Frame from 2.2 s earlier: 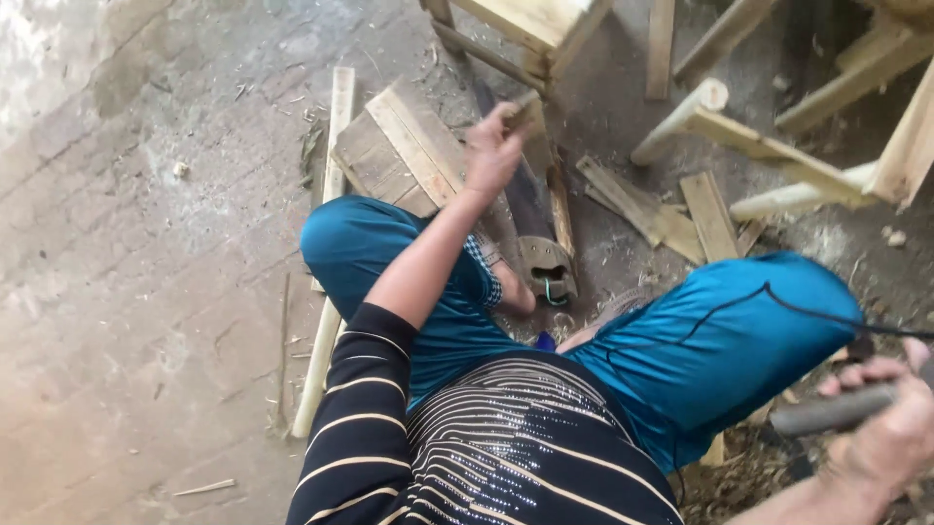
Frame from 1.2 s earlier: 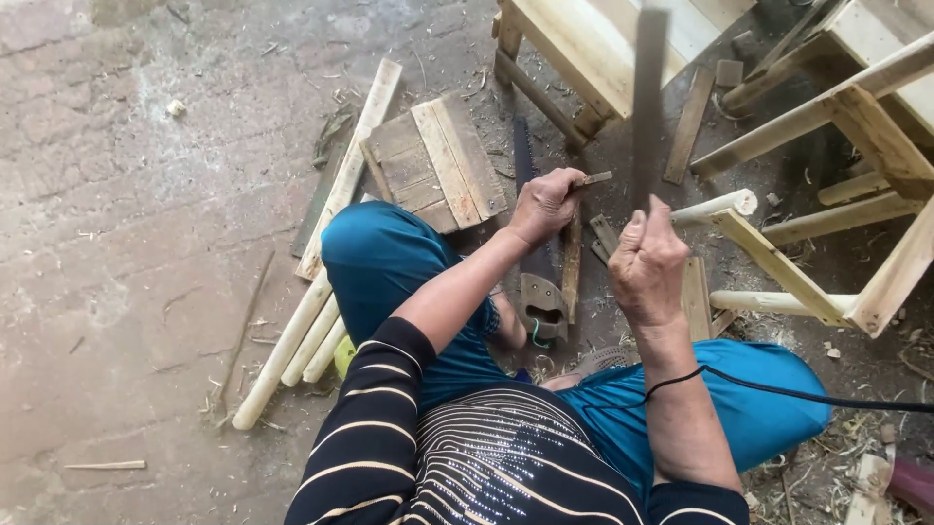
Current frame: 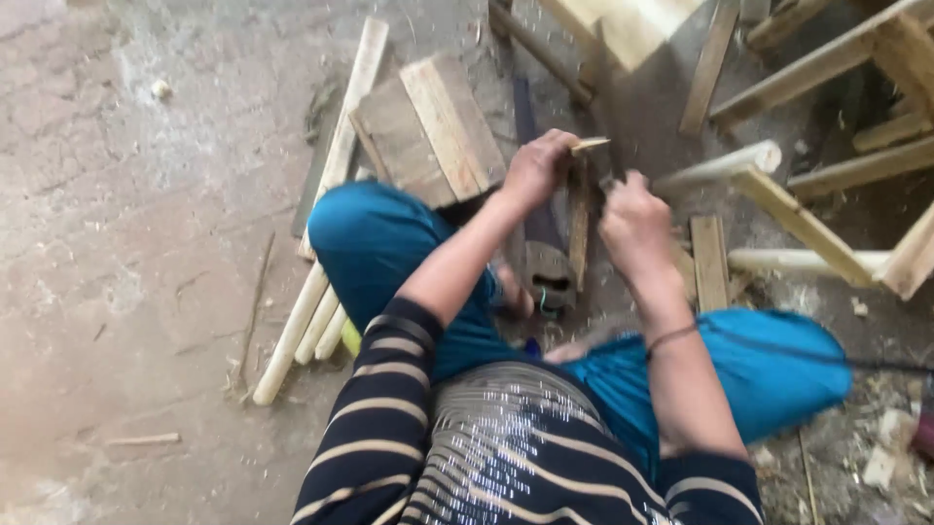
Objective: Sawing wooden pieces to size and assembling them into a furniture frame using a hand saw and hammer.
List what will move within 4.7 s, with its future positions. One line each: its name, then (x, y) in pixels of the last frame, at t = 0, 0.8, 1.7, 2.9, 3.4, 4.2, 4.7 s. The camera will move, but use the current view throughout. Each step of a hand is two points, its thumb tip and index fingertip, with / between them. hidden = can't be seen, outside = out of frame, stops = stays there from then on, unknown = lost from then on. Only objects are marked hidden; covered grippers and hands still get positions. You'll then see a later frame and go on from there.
dark steel cleaver: (604, 124) (621, 131) (648, 119) (631, 123) (581, 115) (670, 112) (667, 105)
pale flat wooden slat: (584, 149) (584, 155) (594, 151) (595, 158) (560, 152) (605, 132) (605, 130)
hand saw with blue blade: (537, 211) (537, 211) (556, 201) (426, 132) stops
left hand: (572, 155)/(578, 149) (559, 190)/(556, 150) (560, 224)/(550, 214) (576, 179)/(578, 131) (544, 172)/(551, 157) (525, 160)/(526, 110) (503, 159)/(492, 137)
right hand: (610, 197)/(612, 197) (629, 193)/(632, 193) (655, 184)/(650, 194) (652, 195)/(643, 202) (604, 196)/(604, 204) (653, 201)/(650, 222) (651, 194)/(644, 214)

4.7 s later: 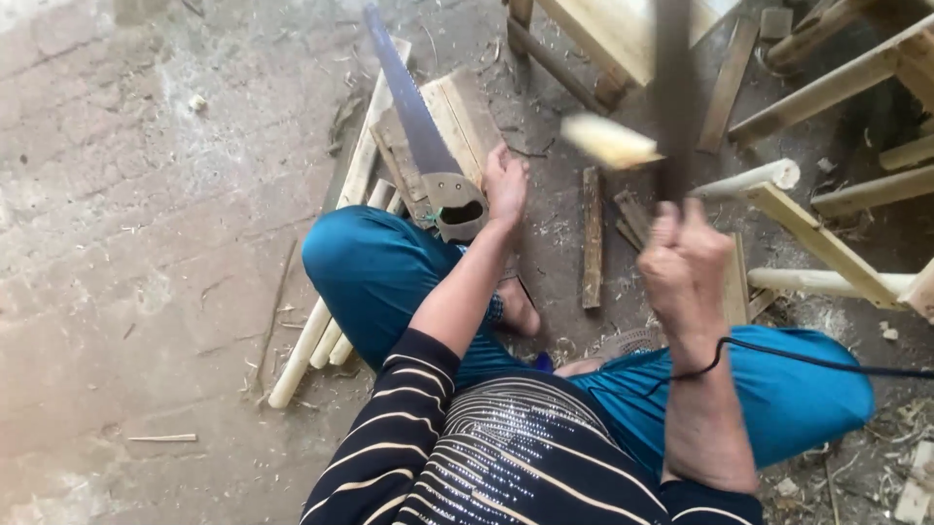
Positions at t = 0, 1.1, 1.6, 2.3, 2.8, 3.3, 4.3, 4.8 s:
dark steel cleaver: (673, 117) (572, 195) (553, 235) (570, 250) (610, 281) (613, 271) (600, 259) (641, 261)
pale flat wooden slat: (610, 141) (573, 209) (568, 223) (575, 237) (577, 221) (595, 246) (572, 200) (600, 241)
left hand: (513, 168)/(502, 146) (537, 176)/(538, 198) (583, 199)/(576, 212) (607, 200)/(592, 213) (595, 169)/(569, 153) (605, 196)/(593, 196) (579, 143)/(559, 124) (601, 196)/(594, 199)
right hand: (657, 206)/(650, 226) (590, 249)/(590, 254) (571, 276)/(578, 286) (585, 292)/(592, 300) (613, 345)/(610, 329) (631, 323)/(610, 310) (617, 321)/(612, 324) (640, 321)/(624, 318)

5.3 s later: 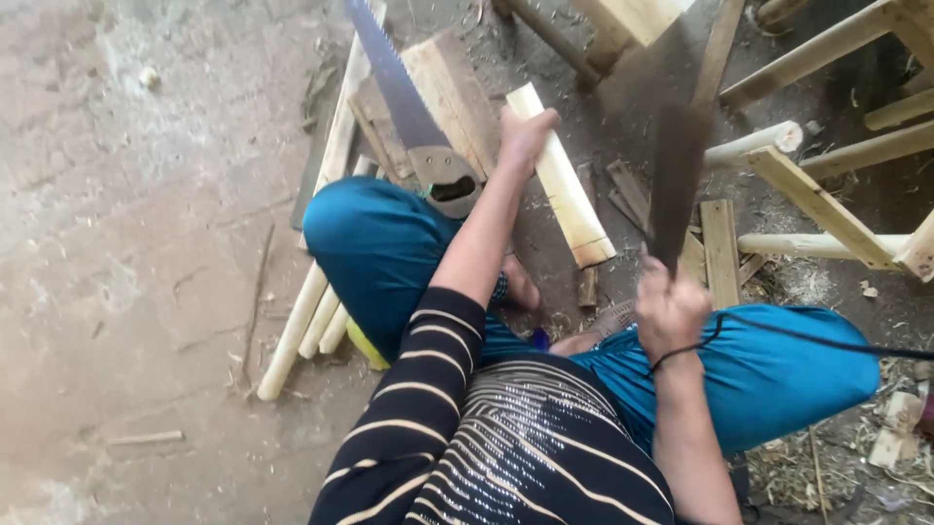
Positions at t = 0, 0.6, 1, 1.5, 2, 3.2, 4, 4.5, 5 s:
dark steel cleaver: (673, 197) (664, 103) (645, 90) (606, 103) (616, 88) (612, 135) (604, 119) (614, 120) (621, 112)
pale flat wooden slat: (560, 175) (582, 158) (578, 129) (577, 120) (580, 111) (567, 136) (570, 135) (580, 123) (586, 113)
left hand: (557, 118)/(531, 110) (562, 160)/(577, 133) (570, 139)/(585, 120) (565, 134)/(583, 113) (573, 118)/(588, 102) (552, 138)/(565, 127) (571, 141)/(570, 136) (573, 134)/(574, 131) (571, 127)/(577, 110)
right hand: (653, 270)/(645, 271) (614, 157)/(610, 174) (642, 167)/(625, 148) (625, 171)/(622, 144) (630, 172)/(631, 154) (621, 171)/(602, 194) (622, 191)/(619, 187) (631, 194)/(631, 185) (633, 189)/(636, 182)

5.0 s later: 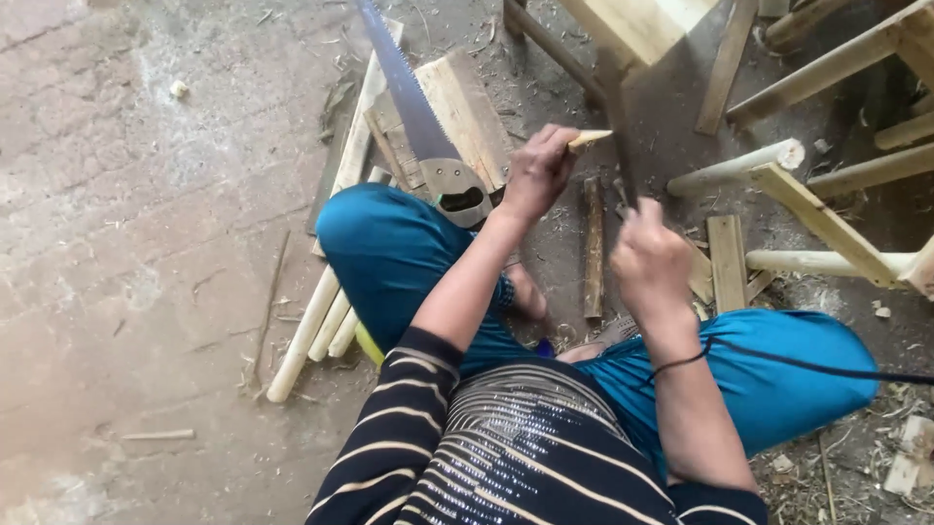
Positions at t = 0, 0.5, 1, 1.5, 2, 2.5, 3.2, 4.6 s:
dark steel cleaver: (619, 139) (619, 135) (607, 154) (594, 166) (579, 165) (610, 151) (765, 110) (699, 137)
pale flat wooden slat: (587, 140) (582, 128) (579, 144) (564, 153) (536, 164) (558, 160) (614, 210) (617, 200)
left hand: (573, 153)/(578, 137) (573, 139)/(576, 132) (565, 152)/(568, 141) (552, 173)/(561, 151) (551, 168)/(549, 160) (560, 166)/(557, 158) (622, 185)/(637, 184) (627, 211)/(627, 195)
right hand: (632, 211)/(636, 205) (634, 214)/(636, 207) (626, 219)/(626, 221) (603, 217)/(606, 221) (591, 206)/(578, 237) (609, 209)/(605, 217) (697, 172)/(674, 183) (650, 184)/(641, 193)

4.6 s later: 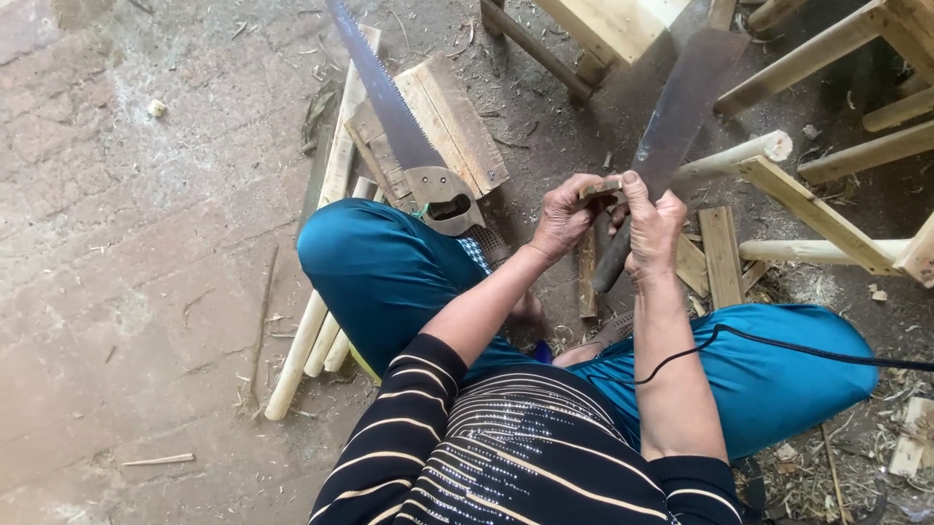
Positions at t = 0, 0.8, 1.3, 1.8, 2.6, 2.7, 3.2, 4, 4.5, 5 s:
dark steel cleaver: (679, 124) (690, 125) (630, 159) (667, 128) (638, 123) (627, 117) (626, 144) (604, 149) (602, 158) (603, 144)
pale flat wooden slat: (601, 193) (602, 200) (586, 176) (592, 198) (611, 199) (611, 196) (574, 158) (578, 166) (573, 173) (578, 139)
left hand: (612, 203)/(611, 186) (598, 206)/(609, 196) (591, 190)/(600, 174) (598, 201)/(610, 183) (602, 201)/(624, 190) (605, 199)/(626, 187) (571, 171)/(586, 143) (573, 173)/(586, 163) (563, 173)/(571, 163) (567, 167)/(575, 142)
right hand: (633, 174)/(624, 185) (650, 176)/(633, 180) (590, 216)/(588, 225) (613, 198)/(615, 202) (643, 211)/(646, 207) (648, 212)/(650, 205) (623, 208)/(622, 195) (615, 221)/(618, 201) (612, 214)/(622, 206) (613, 210)/(620, 205)

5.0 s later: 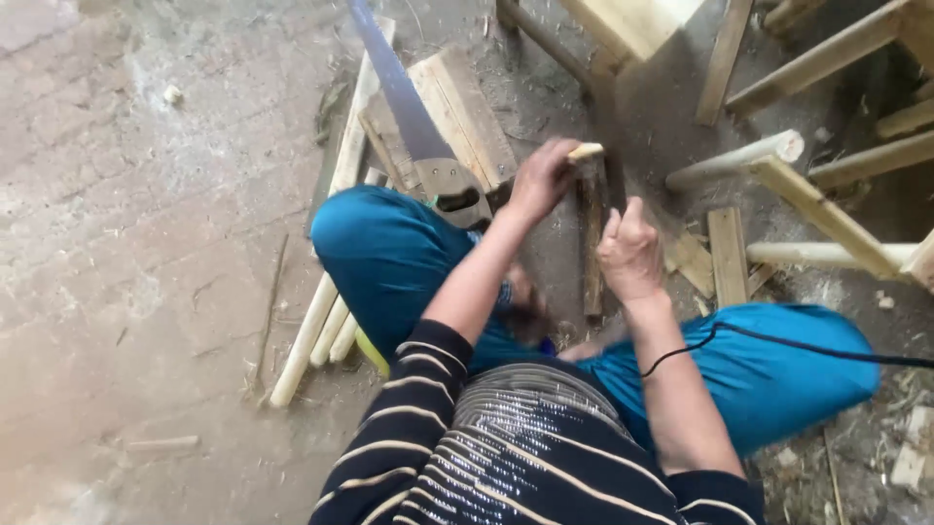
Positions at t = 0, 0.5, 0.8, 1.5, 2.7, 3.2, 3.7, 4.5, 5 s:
dark steel cleaver: (609, 157) (612, 156) (571, 184) (609, 164) (611, 158) (516, 146) (490, 108) (491, 142) (513, 89)
pale flat wooden slat: (584, 153) (575, 146) (551, 182) (556, 170) (503, 66) (424, 166) (419, 161) (423, 178) (423, 166)
left hand: (572, 180)/(581, 156) (562, 161)/(567, 139) (553, 184)/(557, 154) (554, 175)/(561, 165) (492, 83)/(491, 65) (462, 154)/(454, 146) (454, 147)/(458, 141) stops
right hand: (617, 221)/(624, 217) (618, 225)/(624, 216) (586, 229)/(593, 227) (612, 220)/(606, 238) (620, 232)/(617, 216) (539, 197)/(532, 179) (516, 160)/(505, 139) (512, 170)/(512, 174) (512, 151)/(512, 138)

